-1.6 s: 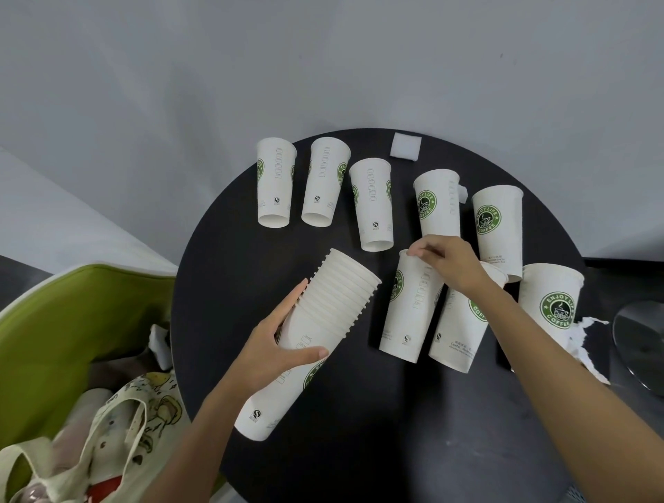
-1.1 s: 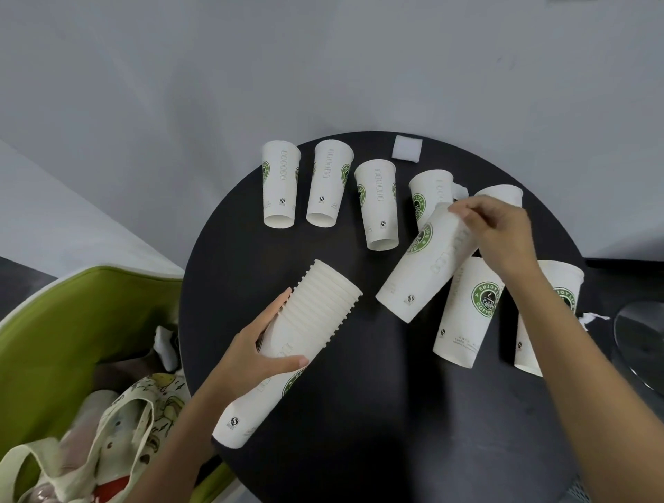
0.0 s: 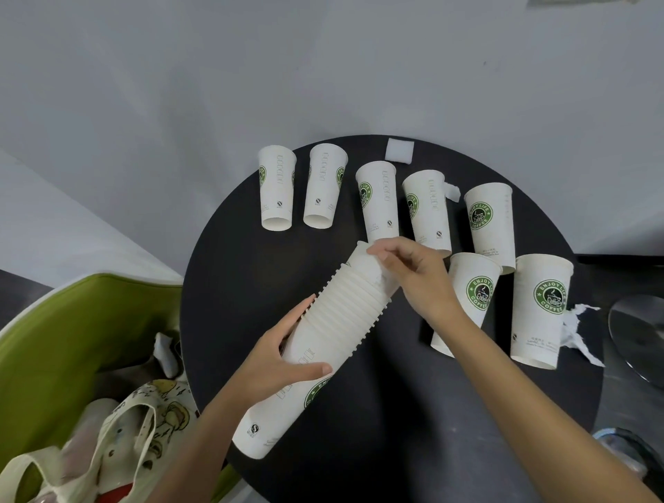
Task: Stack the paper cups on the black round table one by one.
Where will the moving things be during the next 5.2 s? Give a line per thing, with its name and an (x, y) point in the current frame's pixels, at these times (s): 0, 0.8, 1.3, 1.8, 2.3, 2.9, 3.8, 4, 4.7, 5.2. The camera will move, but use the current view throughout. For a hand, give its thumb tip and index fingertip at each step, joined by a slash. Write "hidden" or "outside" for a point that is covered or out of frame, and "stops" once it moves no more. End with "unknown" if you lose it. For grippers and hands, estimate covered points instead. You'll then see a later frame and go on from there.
stack of white paper cups: (309, 358) (318, 353) (339, 340) (348, 330) (343, 329) (330, 333) (337, 342) (339, 341) (373, 332) (420, 328)
white paper cup with green logo: (469, 296) (469, 296) (469, 296) (469, 296) (471, 312) (491, 249) (423, 273) (422, 274) hidden hidden
left hand: (331, 369)/(317, 298) (348, 359)/(328, 293) (362, 350)/(343, 285) (370, 340)/(351, 276) (365, 336)/(345, 273) (352, 345)/(335, 279) (360, 356)/(345, 285) (365, 354)/(347, 284) (395, 348)/(377, 280) (444, 345)/(423, 278)
right hand: (379, 250)/(367, 250) (373, 267)/(358, 268) (450, 246)/(436, 243) (474, 250)/(466, 253) (462, 263)/(455, 265) (533, 204)/(520, 197) (412, 252)/(398, 253) (411, 255)/(397, 258) (490, 243)/(472, 242) (576, 252)/(561, 255)

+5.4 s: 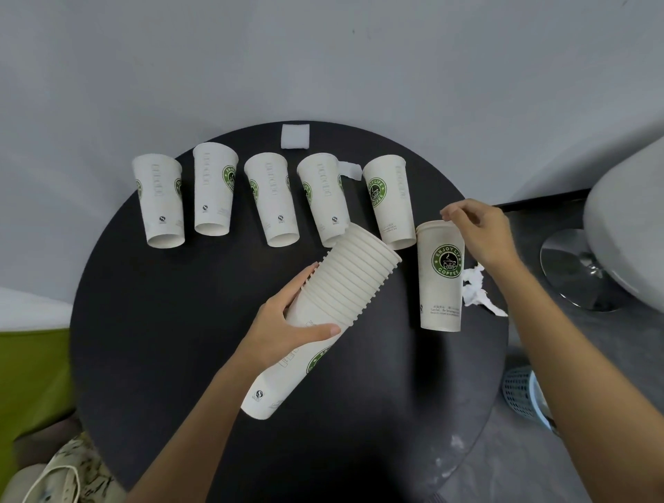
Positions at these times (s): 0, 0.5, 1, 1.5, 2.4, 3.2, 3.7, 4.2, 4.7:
stack of white paper cups: (319, 319) (334, 318) (323, 331) (301, 353) (290, 371) (261, 353) (233, 349) (235, 318) (236, 290)
white paper cup with green logo: (441, 275) (444, 278) (447, 294) (466, 246) (395, 261) (307, 262) (266, 255) hidden hidden
left hand: (340, 333)/(320, 267) (354, 332)/(333, 266) (346, 343)/(323, 277) (317, 367)/(304, 296) (303, 396)/(296, 315) (280, 374)/(264, 298) (255, 360)/(235, 293) (249, 326)/(230, 271) (249, 294)/(232, 249)
right hand: (456, 210)/(441, 216) (442, 224)/(436, 228) (454, 236)/(446, 239) (522, 187)/(514, 181) (448, 208)/(434, 201) (319, 254)/(305, 259) (277, 247)/(264, 252) (313, 187)/(300, 194) (315, 151)/(309, 157)

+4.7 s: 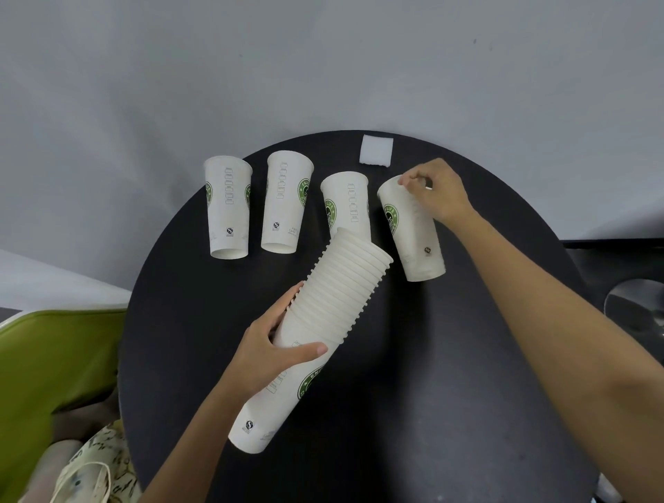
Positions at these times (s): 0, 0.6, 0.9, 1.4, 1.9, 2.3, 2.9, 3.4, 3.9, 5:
stack of white paper cups: (309, 337) (308, 335) (304, 343) (295, 376) (295, 393) (290, 395) (280, 396) (267, 354) (268, 326) (257, 348)
white paper cup with green logo: (412, 228) (413, 242) (422, 266) (448, 215) (380, 254) (351, 284) (348, 266) hidden hidden hidden
white paper cup with green logo: (347, 205) (347, 205) (347, 205) (347, 205) (347, 205) (347, 205) (347, 205) (347, 205) (349, 224) (378, 207)
left hand: (327, 350)/(306, 284) (324, 347)/(304, 283) (321, 357)/(301, 290) (310, 397)/(293, 317) (311, 418)/(291, 326) (308, 413)/(288, 329) (299, 417)/(278, 331) (281, 369)/(262, 299) (281, 337)/(263, 279) (270, 361)/(252, 296)
right hand: (410, 180)/(400, 185) (405, 195)/(394, 202) (418, 212)/(408, 221) (507, 153)/(491, 150) (406, 233)/(388, 234) (355, 280)/(336, 286) (367, 257)/(348, 256) (366, 197)/(352, 204) (351, 172)/(342, 174) (404, 150)/(387, 153)

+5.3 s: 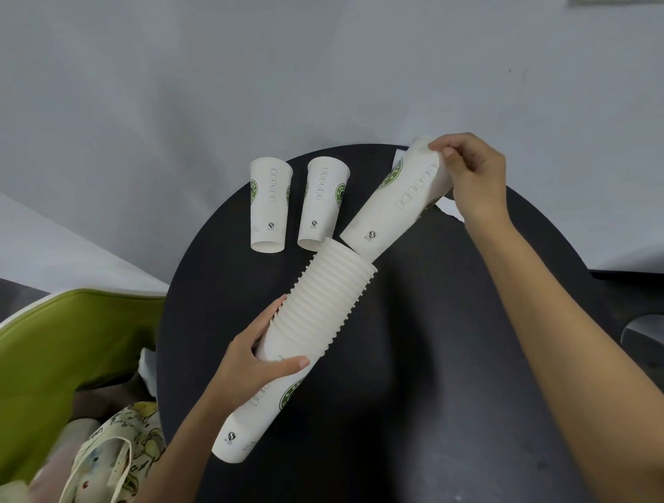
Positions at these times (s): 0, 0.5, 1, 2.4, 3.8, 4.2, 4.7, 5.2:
stack of white paper cups: (294, 347) (292, 359) (283, 371) (256, 308) (256, 335) (262, 338) (264, 349) (253, 347)
white paper cup with green logo: (398, 201) (351, 244) (327, 278) hidden hidden hidden hidden hidden
white paper cup with green logo: (323, 201) (323, 201) (323, 201) (324, 192) (359, 186) (327, 204) (314, 232) (298, 233)
left hand: (308, 364)/(289, 299) (306, 376)/(286, 305) (301, 389)/(280, 314) (266, 314)/(249, 269) (267, 349)/(250, 292) (272, 354)/(253, 291) (277, 366)/(256, 301) (266, 363)/(243, 300)
right hand: (448, 154)/(431, 150) (369, 213)/(350, 216) (338, 247)/(323, 253) (341, 164)/(331, 165) (399, 144)/(382, 142) (342, 179)/(324, 184) (310, 227)/(300, 238) (296, 222)/(283, 230)

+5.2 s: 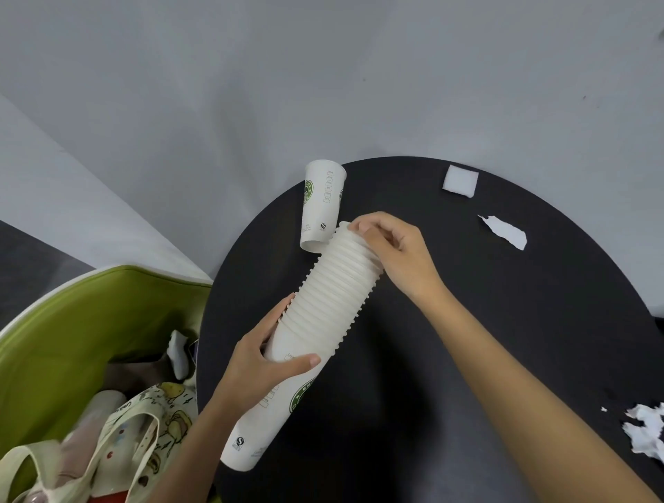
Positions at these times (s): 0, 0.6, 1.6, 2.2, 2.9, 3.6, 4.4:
stack of white paper cups: (305, 343) (271, 317) (264, 301) (273, 317) (293, 335) (311, 350) (327, 263)
white paper cup with green logo: (322, 204) (322, 204) (336, 201) (370, 168) (357, 203) (369, 227) hidden
left hand: (319, 361)/(297, 296) (278, 323)/(259, 272) (272, 303)/(257, 260) (279, 328)/(263, 274) (304, 355)/(281, 292) (327, 381)/(305, 306) (346, 312)/(313, 245)
right hand: (364, 225)/(349, 231) (352, 174)/(339, 177) (340, 167)/(328, 171) (402, 128)/(386, 125) (370, 185)/(353, 187) (368, 227)/(355, 233) (339, 245)/(363, 183)

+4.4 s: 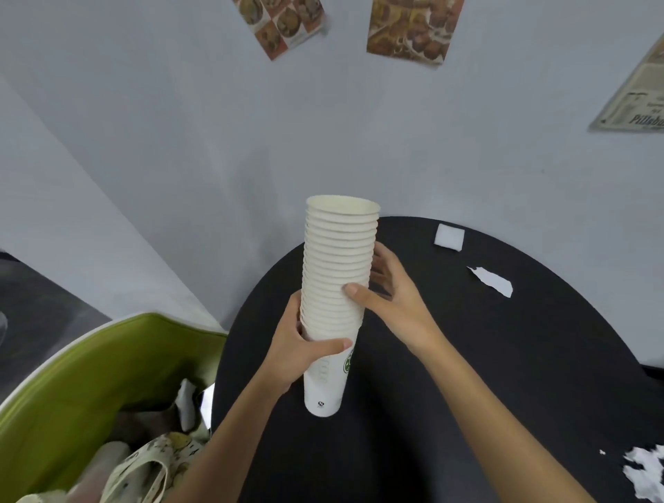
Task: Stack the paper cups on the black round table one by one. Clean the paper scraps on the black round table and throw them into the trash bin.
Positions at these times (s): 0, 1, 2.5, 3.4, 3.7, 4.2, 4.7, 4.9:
stack of white paper cups: (334, 306) (322, 202) (357, 254) stops
left hand: (350, 347)/(323, 291) (338, 238)/(311, 202) (336, 276)/(341, 269) (535, 404)/(538, 386) (555, 419)/(549, 393) (552, 418)/(548, 393) (545, 414)/(541, 390) (542, 409)/(537, 386)
right hand: (345, 289)/(362, 241) (323, 215)/(336, 180) (426, 282)/(426, 262) (659, 433)/(655, 412) outside (631, 476)/(642, 444) (636, 467)/(635, 460) (635, 456)/(640, 458)

